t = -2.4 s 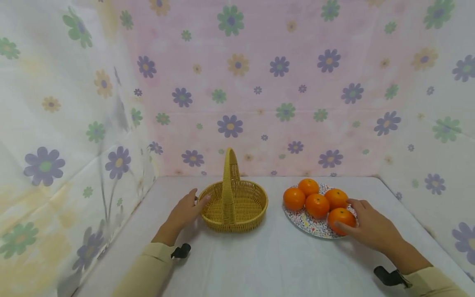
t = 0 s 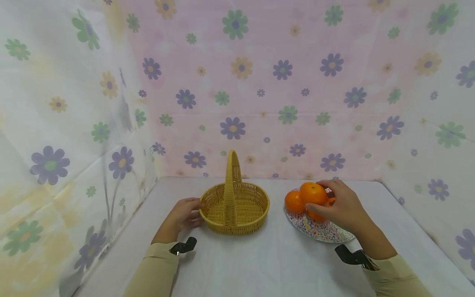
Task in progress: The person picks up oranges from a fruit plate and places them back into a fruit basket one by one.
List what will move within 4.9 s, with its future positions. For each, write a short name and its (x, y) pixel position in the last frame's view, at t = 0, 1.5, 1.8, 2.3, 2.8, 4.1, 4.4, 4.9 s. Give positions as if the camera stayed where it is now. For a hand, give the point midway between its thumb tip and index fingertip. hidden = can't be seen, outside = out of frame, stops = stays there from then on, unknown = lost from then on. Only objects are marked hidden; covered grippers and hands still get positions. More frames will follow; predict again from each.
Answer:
orange: (312, 195) (260, 196) (257, 199) (252, 204) (246, 209) (245, 212) stops
right hand: (306, 195) (254, 194) (251, 197) (245, 202) (239, 208) stops

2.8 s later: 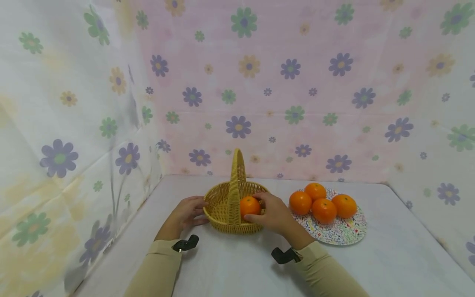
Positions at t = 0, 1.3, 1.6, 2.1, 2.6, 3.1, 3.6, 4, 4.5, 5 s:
right hand: (243, 207) (242, 211) (242, 211) (243, 210) (244, 210) (251, 202) (267, 191) (280, 189) (287, 190) (291, 196)

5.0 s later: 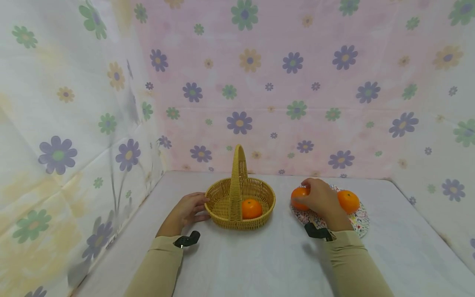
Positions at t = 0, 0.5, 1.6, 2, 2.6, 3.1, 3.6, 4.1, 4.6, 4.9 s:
orange: (301, 199) (300, 198) (304, 179) (302, 175) (296, 175) (286, 178) (274, 184) (266, 189) stops
right hand: (293, 192) (292, 195) (299, 173) (298, 170) (290, 172) (280, 176) (269, 182) (260, 188) stops

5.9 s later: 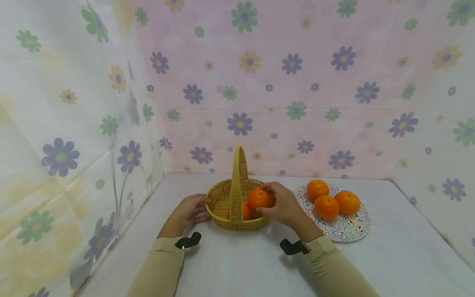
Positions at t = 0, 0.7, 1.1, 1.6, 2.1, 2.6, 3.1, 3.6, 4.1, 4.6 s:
orange: (259, 200) (253, 205) (251, 206) (250, 207) stops
right hand: (254, 198) (247, 204) (246, 204) (246, 205) (246, 206) (246, 206) (249, 201) (262, 191) (276, 182) (292, 178)

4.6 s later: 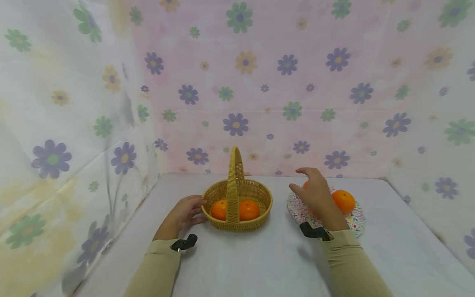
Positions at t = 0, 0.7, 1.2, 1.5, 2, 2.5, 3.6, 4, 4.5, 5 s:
orange: (312, 190) (312, 190) (313, 188) (312, 188) (310, 189) (308, 189) (305, 188) (303, 184) (300, 181) (292, 181)
right hand: (288, 178) (303, 180) (305, 184) (304, 185) (305, 189) (303, 188) (301, 187) (299, 183) (295, 179) (288, 180)

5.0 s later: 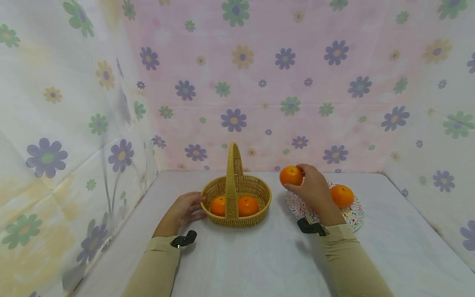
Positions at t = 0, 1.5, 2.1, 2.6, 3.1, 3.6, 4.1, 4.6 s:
orange: (291, 177) (273, 182) (266, 184) (261, 187) (259, 189) (257, 192) (256, 196) (255, 200)
right hand: (287, 176) (268, 181) (260, 184) (255, 188) (254, 189) (253, 192) (251, 196) (251, 198)

